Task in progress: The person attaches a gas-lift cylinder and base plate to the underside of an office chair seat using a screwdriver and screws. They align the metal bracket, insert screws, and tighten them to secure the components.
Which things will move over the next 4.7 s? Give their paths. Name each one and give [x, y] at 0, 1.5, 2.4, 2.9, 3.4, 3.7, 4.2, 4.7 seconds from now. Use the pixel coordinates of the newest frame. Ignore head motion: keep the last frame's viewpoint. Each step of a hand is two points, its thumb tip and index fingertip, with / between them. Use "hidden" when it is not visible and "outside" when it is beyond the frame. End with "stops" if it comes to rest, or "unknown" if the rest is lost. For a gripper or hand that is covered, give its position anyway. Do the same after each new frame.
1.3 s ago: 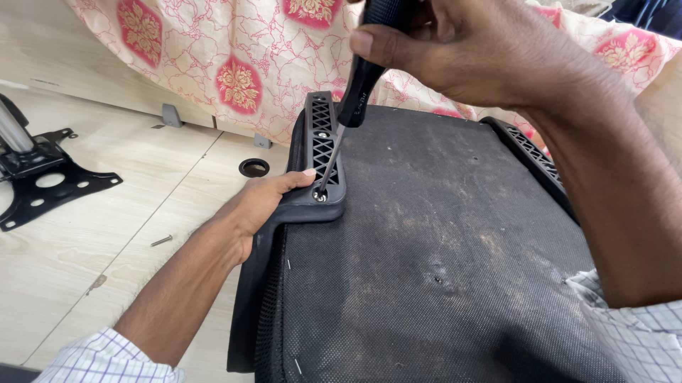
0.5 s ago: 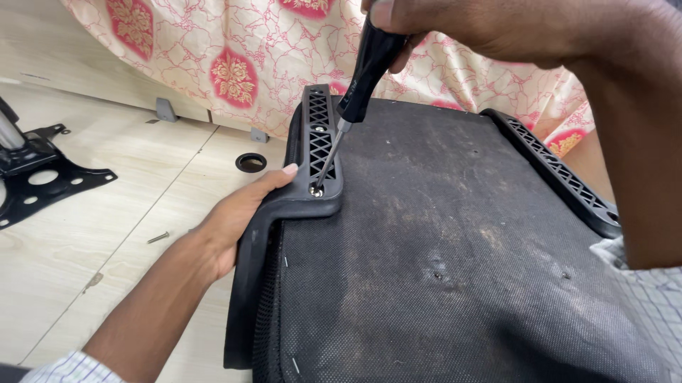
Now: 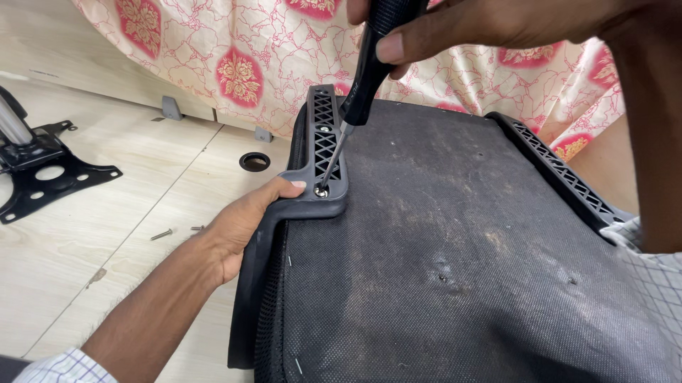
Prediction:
black-handled screwdriver: [362, 90] [382, 97] [382, 96] [364, 95] [376, 95] [377, 94] [375, 95] [389, 102]
left hand: [299, 189]/[313, 207] [300, 181]/[312, 204] [300, 181]/[308, 205] [298, 183]/[305, 207] [303, 182]/[308, 204] [301, 181]/[307, 203] [302, 181]/[304, 201] [304, 182]/[300, 200]
right hand: [383, 51]/[365, 26] [374, 25]/[406, 11] [387, 21]/[414, 21] [371, 48]/[374, 41] [406, 12]/[438, 32] [385, 51]/[396, 25] [404, 69]/[401, 49] [410, 46]/[424, 32]

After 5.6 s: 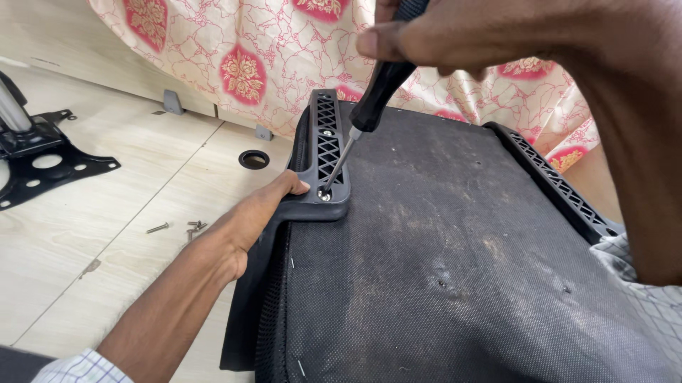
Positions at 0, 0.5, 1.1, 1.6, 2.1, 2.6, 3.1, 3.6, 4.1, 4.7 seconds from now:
black-handled screwdriver: [373, 101] [371, 98] [387, 101] [377, 94] [382, 102] [375, 95] [373, 96] [372, 98] [382, 98] [360, 94]
right hand: [384, 46]/[406, 47] [391, 57]/[381, 40] [397, 23]/[429, 37] [391, 71]/[381, 39] [376, 65]/[392, 42] [393, 61]/[377, 27] unknown

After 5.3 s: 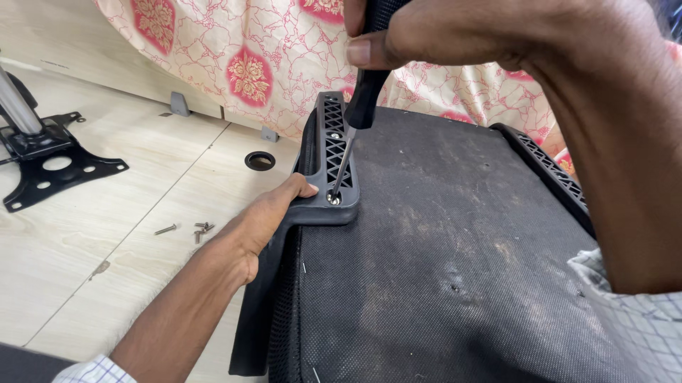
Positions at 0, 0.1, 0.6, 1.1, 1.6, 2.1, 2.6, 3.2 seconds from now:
black-handled screwdriver: [364, 98] [376, 99] [418, 111] [561, 260] outside [431, 361] [146, 254] [82, 207]
gas-lift cylinder with black base plate: [38, 141] [38, 141] [38, 141] [38, 141] [38, 141] [38, 141] [38, 141] outside
left hand: [313, 191]/[307, 207] [310, 190]/[310, 207] [276, 195]/[283, 225] [287, 200]/[272, 234] [298, 197]/[272, 235] [235, 192]/[241, 217] [7, 137]/outside outside
right hand: [357, 52]/[358, 32] [366, 45]/[367, 37] [438, 60]/[456, 52] [520, 213]/[509, 165] [442, 382]/[432, 311] [332, 342]/[330, 263] [40, 254]/[28, 147] outside/[13, 140]

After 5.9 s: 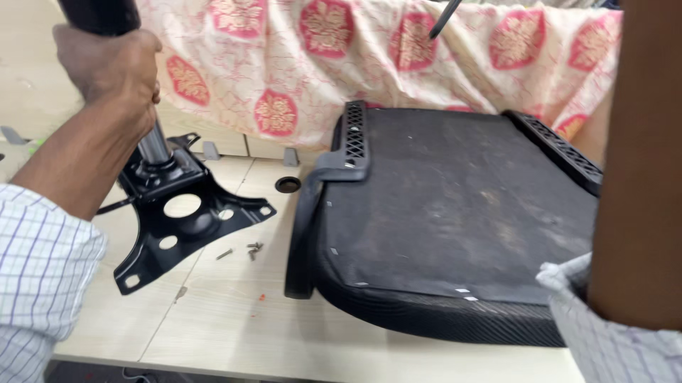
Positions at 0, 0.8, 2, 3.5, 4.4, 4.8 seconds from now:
black-handled screwdriver: hidden [577, 126] [536, 137] [480, 109] [462, 103] [464, 107]
gas-lift cylinder with black base plate: [160, 168] [466, 116] [481, 123] [469, 134] [469, 131] [461, 129]
left hand: [154, 40]/[105, 37] outside [544, 23]/[517, 24] [435, 191]/[426, 173] [430, 186]/[430, 170] [431, 183]/[430, 168]

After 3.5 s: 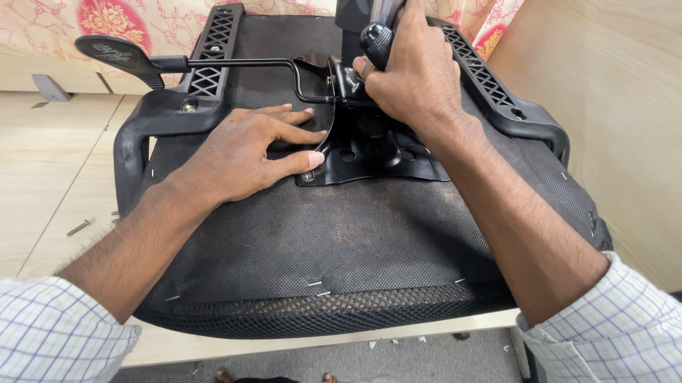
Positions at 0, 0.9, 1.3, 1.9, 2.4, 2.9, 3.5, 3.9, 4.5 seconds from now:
black-handled screwdriver: [382, 46] [363, 39] [365, 44] [427, 77] [360, 112] [208, 169] [74, 190] outside outside
gas-lift cylinder with black base plate: [371, 81] [367, 77] [363, 75] [371, 78] [361, 91] stops
long metal screw: [79, 227] [79, 227] [79, 227] [79, 227] [79, 227] [79, 227] [79, 227] [66, 238] hidden
left hand: [320, 163]/[319, 137] [314, 157]/[321, 134] [314, 153]/[321, 131] [314, 153]/[320, 131] [228, 130]/[232, 112] [86, 265]/[81, 253] [94, 244]/[71, 229] [87, 238]/[75, 247] outside
right hand: [360, 63]/[408, 7] [355, 63]/outside [348, 73]/outside [390, 106]/[406, 61] [315, 146]/[331, 96] [108, 199]/[123, 135] outside outside outside

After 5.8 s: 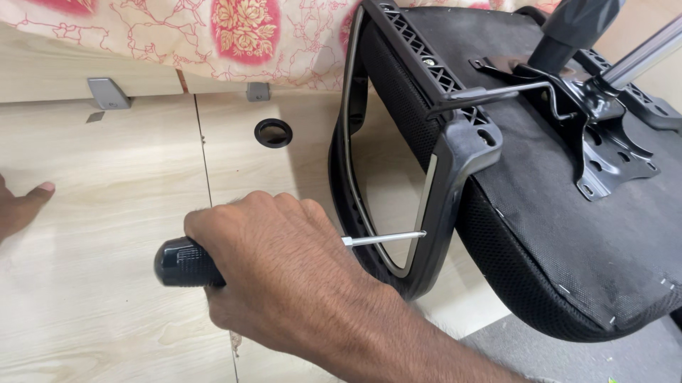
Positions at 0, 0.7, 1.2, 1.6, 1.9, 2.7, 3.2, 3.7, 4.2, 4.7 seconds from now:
black-handled screwdriver: [266, 253] [296, 251] [396, 260] [451, 285] [466, 291] [453, 307] [602, 183] outside [665, 137] [645, 138]
long metal screw: hidden hidden hidden hidden hidden hidden hidden [651, 133] [630, 161] [616, 160]
small metal washer: hidden hidden hidden hidden hidden [299, 327] [346, 267] [670, 173] [670, 177] [663, 181]
left hand: [73, 185]/[26, 181] [181, 288]/[182, 286] [275, 330]/[244, 305] [333, 378]/[269, 312] [307, 345]/[293, 321] [292, 317]/[282, 314] [325, 268]/[316, 265] [609, 168]/[592, 152] [604, 171]/[596, 162] [596, 182]/[590, 163]
right hand: [232, 285]/[221, 280] [248, 275]/[238, 268] [349, 288]/[342, 284] [412, 320]/[404, 315] [419, 331]/[405, 314] [404, 333]/[397, 315] [576, 205]/[570, 172] [668, 131]/[669, 110] [632, 162]/[628, 142] [622, 161]/[619, 148]

